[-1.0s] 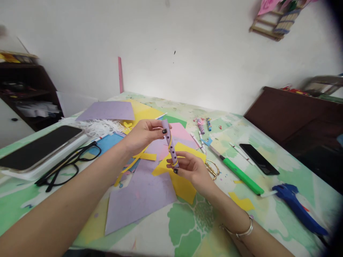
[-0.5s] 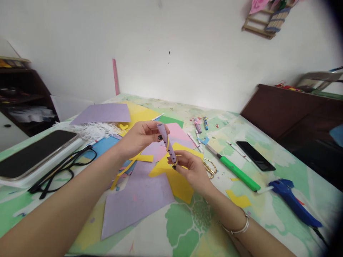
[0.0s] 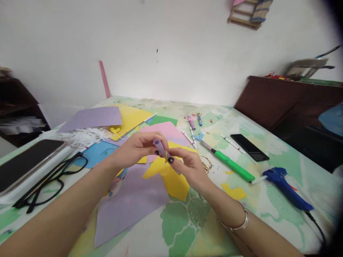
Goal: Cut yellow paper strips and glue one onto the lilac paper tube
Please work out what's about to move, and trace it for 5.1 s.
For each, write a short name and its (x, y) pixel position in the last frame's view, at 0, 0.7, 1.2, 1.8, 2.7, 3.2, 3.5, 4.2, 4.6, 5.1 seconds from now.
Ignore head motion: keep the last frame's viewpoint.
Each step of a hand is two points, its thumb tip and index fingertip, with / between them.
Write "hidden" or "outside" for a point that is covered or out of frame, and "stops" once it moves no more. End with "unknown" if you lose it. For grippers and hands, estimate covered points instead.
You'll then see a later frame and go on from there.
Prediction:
lilac paper tube with yellow strip: (162, 151) (169, 148) (171, 146) (173, 146) (183, 169) (189, 177) (190, 178) stops
blue hot glue gun: (282, 183) (282, 183) (282, 183) (282, 183) (280, 179) (326, 176) (271, 209) (262, 211) (260, 211) (259, 211)
left hand: (162, 150)/(167, 152) (172, 150)/(175, 152) (178, 150)/(178, 138) (176, 148)/(173, 144) (178, 154)/(177, 148) (180, 167)/(186, 154) (182, 170)/(188, 163) (184, 173)/(192, 170) stops
right hand: (168, 158)/(162, 153) (174, 155)/(167, 156) (175, 152)/(172, 153) (177, 152)/(174, 155) (277, 185)/(288, 191) (310, 185)/(289, 179) (271, 232)/(242, 224) (258, 229)/(235, 218) (260, 233)/(236, 221) (255, 234)/(239, 233)

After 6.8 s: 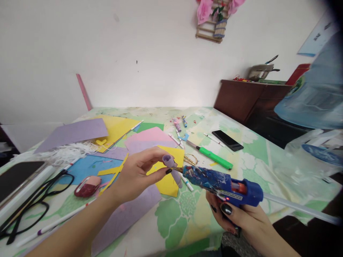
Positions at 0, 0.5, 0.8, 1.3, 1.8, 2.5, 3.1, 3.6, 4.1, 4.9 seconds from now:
lilac paper tube with yellow strip: (174, 171) (170, 172) (168, 172) (169, 174) (168, 173) (167, 170) (157, 167) (153, 166) (152, 160) (146, 148)
blue hot glue gun: (223, 186) (226, 188) (229, 190) (226, 168) (191, 148) (219, 142) (229, 144) (237, 145) (243, 146) (171, 144)
left hand: (168, 168)/(174, 164) (164, 169)/(169, 162) (162, 166)/(167, 159) (164, 164)/(167, 157) (166, 167)/(168, 159) (164, 159)/(161, 152) (158, 150)/(153, 147) (153, 145)/(145, 139) (149, 140)/(149, 135) (139, 133)/(135, 131)
right hand: (224, 201)/(217, 212) (224, 203)/(213, 208) (224, 207)/(213, 209) (196, 178)/(203, 172) (170, 160)/(180, 158) (193, 152)/(200, 150) unknown

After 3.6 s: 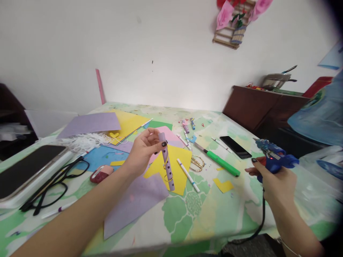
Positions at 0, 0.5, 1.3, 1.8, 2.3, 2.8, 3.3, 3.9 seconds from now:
lilac paper tube with yellow strip: (167, 162) (166, 157) (159, 144) (159, 145) (173, 133) stops
blue hot glue gun: (249, 152) (255, 154) (183, 144) (183, 147) (195, 142) stops
left hand: (169, 143)/(160, 136) (165, 138)/(164, 133) (155, 130)/(151, 128) (156, 130)/(152, 128) (169, 147)/(168, 146) (171, 151)/(175, 152) (171, 152)/(174, 155) (175, 153)/(174, 154)

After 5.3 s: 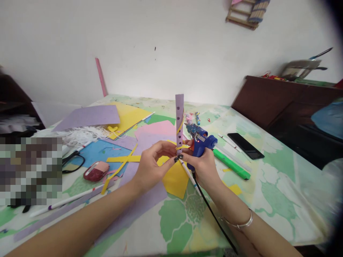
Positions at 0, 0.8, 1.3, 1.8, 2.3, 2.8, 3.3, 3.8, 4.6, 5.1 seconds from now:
lilac paper tube with yellow strip: (180, 126) (175, 131) (171, 129) (184, 135) (188, 138) (187, 137) (187, 138) (185, 138) (163, 125) (147, 111)
blue hot glue gun: (200, 141) (195, 142) (202, 140) (205, 139) (208, 138) (208, 137) (209, 137) (208, 137) (205, 138) (201, 146)
left hand: (179, 158)/(177, 151) (180, 156)/(176, 153) (177, 154)/(173, 150) (180, 163)/(176, 159) (181, 165)/(177, 161) (182, 164)/(178, 160) (182, 165)/(177, 160) (182, 164)/(178, 160) (176, 150)/(179, 147) (161, 133)/(163, 133)
right hand: (178, 156)/(188, 145) (174, 159)/(184, 147) (181, 152)/(189, 143) (185, 150)/(191, 142) (186, 148)/(192, 142) (187, 148)/(193, 141) (186, 151)/(194, 142) (187, 148)/(194, 141) (184, 152)/(192, 145) (188, 154)/(189, 156)

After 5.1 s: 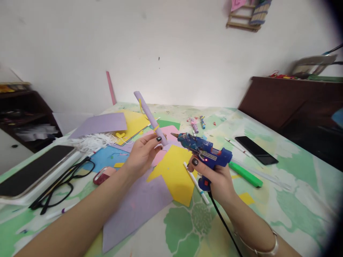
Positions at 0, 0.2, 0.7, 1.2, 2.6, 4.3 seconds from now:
lilac paper tube with yellow strip: (151, 118) (149, 117) (150, 117) (150, 116) (151, 117) (175, 132)
blue hot glue gun: (204, 151) (199, 155) (197, 154) (197, 154) (203, 153) (204, 151)
left hand: (164, 138)/(166, 138) (163, 136)/(164, 135) (164, 138)/(165, 137) (164, 137)/(165, 137) (164, 138)/(167, 138) (184, 159)/(187, 156)
right hand: (191, 160)/(192, 162) (186, 164)/(188, 165) (185, 164)/(187, 165) (184, 163)/(190, 170) (187, 163)/(192, 166) (189, 160)/(193, 155)

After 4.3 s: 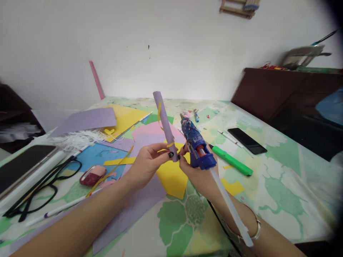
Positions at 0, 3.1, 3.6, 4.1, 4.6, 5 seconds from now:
lilac paper tube with yellow strip: (166, 126) (166, 124) (177, 130) (175, 136) (170, 140) (170, 140)
left hand: (176, 153)/(179, 150) (173, 151)/(175, 147) (178, 159)/(173, 155) (170, 146)/(169, 145) (170, 145)/(171, 144) (172, 151)/(169, 144)

